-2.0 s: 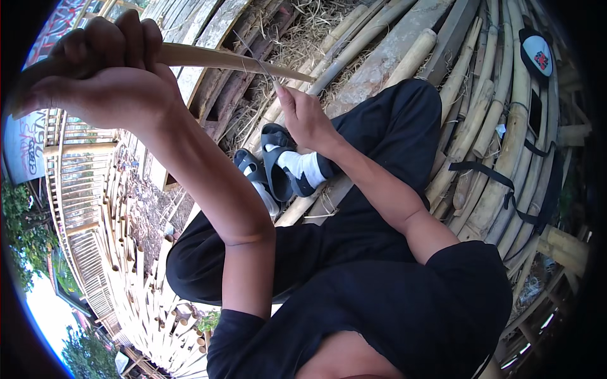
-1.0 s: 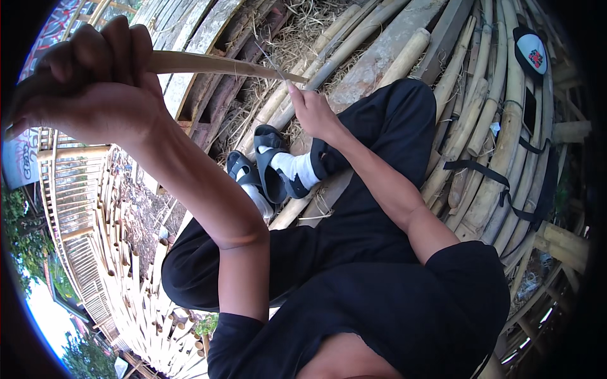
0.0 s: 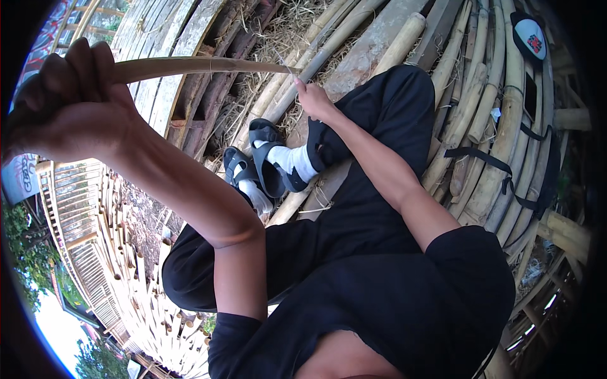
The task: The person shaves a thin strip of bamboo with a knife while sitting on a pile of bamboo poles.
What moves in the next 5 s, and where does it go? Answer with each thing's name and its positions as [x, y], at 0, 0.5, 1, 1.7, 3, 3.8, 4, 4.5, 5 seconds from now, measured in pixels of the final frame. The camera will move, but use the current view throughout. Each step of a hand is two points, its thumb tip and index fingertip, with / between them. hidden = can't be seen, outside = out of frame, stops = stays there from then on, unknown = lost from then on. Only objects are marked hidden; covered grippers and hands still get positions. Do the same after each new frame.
thin bamboo strip: [166, 66] [163, 70] [168, 65] [158, 74] [160, 63] [128, 46] [133, 54] [149, 68] [161, 87]
black-handled knife: [288, 69] [260, 68] [290, 69] [274, 68] [296, 76] [321, 54] [314, 59] [266, 68] [255, 85]
right hand: [293, 79]/[304, 101] [271, 83]/[279, 104] [295, 77]/[300, 98] [284, 76]/[289, 95] [298, 82]/[301, 99] [318, 66]/[311, 82] [313, 67]/[307, 86] [282, 81]/[286, 110] [266, 95]/[276, 121]

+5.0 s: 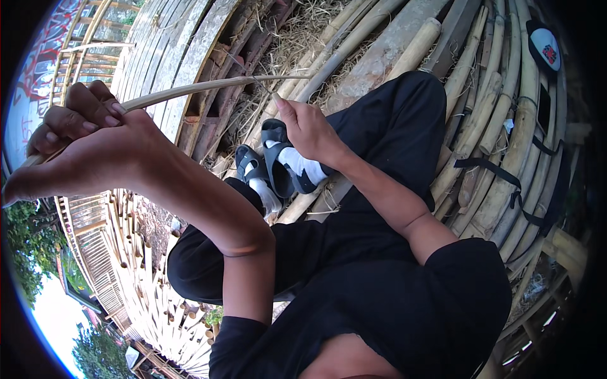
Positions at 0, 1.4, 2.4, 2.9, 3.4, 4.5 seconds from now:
thin bamboo strip: [171, 93] [183, 88] [174, 95] [172, 102] [176, 102] [178, 104]
black-handled knife: [268, 87] [279, 78] [292, 79] [264, 82] [291, 81] [266, 84]
right hand: [279, 98]/[288, 124] [290, 90]/[298, 114] [298, 85]/[311, 107] [276, 97]/[286, 119] [295, 89]/[306, 108] [279, 96]/[293, 119]

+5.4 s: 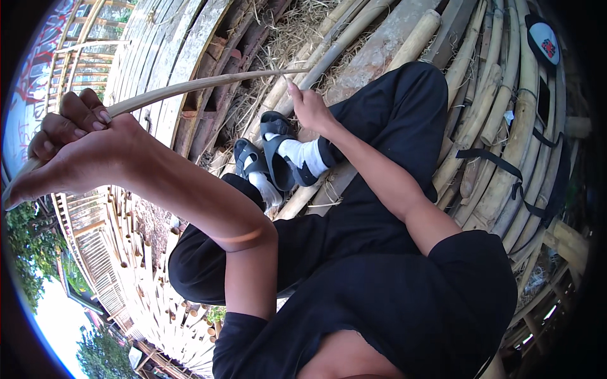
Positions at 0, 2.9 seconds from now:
black-handled knife: [282, 75] [296, 75]
right hand: [289, 84]/[297, 107] [306, 88]/[307, 103]

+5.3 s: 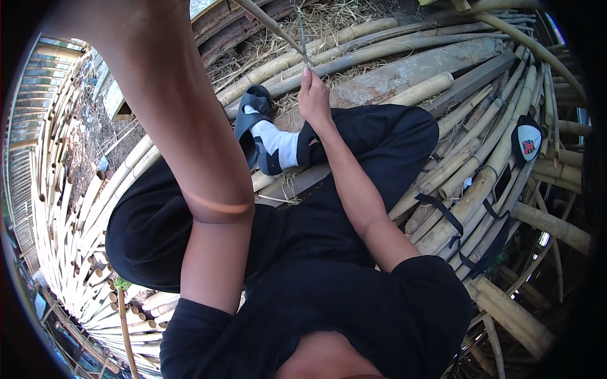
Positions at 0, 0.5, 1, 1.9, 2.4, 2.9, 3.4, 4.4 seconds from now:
black-handled knife: [304, 52] [317, 63] [298, 49] [295, 35] [335, 37] [377, 17] [351, 70] [382, 55]
right hand: [309, 72]/[304, 83] [314, 72]/[311, 80] [302, 72]/[297, 87] [316, 65]/[310, 86] [335, 71]/[323, 90] [356, 52]/[328, 78] [340, 93]/[333, 113] [356, 67]/[346, 65]

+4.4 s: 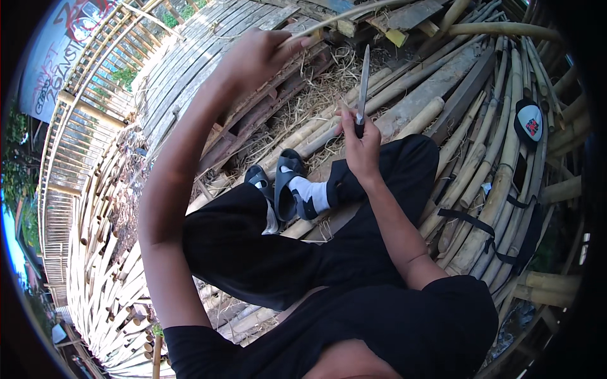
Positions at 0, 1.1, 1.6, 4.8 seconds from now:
thin bamboo strip: [327, 22] [255, 52] [265, 50] hidden
black-handled knife: [361, 99] [339, 98] [325, 106] [312, 121]
left hand: [304, 41]/[279, 58] outside/[209, 17] outside/[220, 13] unknown
right hand: [346, 114]/[341, 115] [339, 114]/[332, 129] [327, 119]/[325, 133] [311, 125]/[310, 135]

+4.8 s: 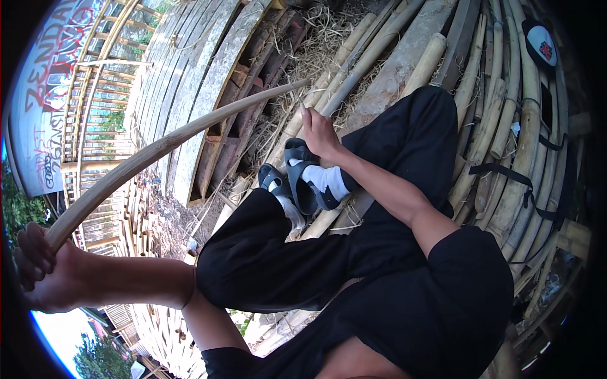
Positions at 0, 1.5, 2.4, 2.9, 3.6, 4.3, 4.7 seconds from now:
thin bamboo strip: hidden [293, 115] [199, 106] [187, 121] [193, 100] [151, 116] [145, 87]
black-handled knife: [301, 102] [329, 84] [310, 114] [294, 137] [289, 156] [281, 163] [296, 125]
right hand: [301, 109]/[304, 117] [318, 75]/[319, 102] [318, 78]/[315, 96] [299, 126]/[284, 149] [289, 155]/[284, 176] [286, 174]/[290, 183] [311, 143]/[314, 152]

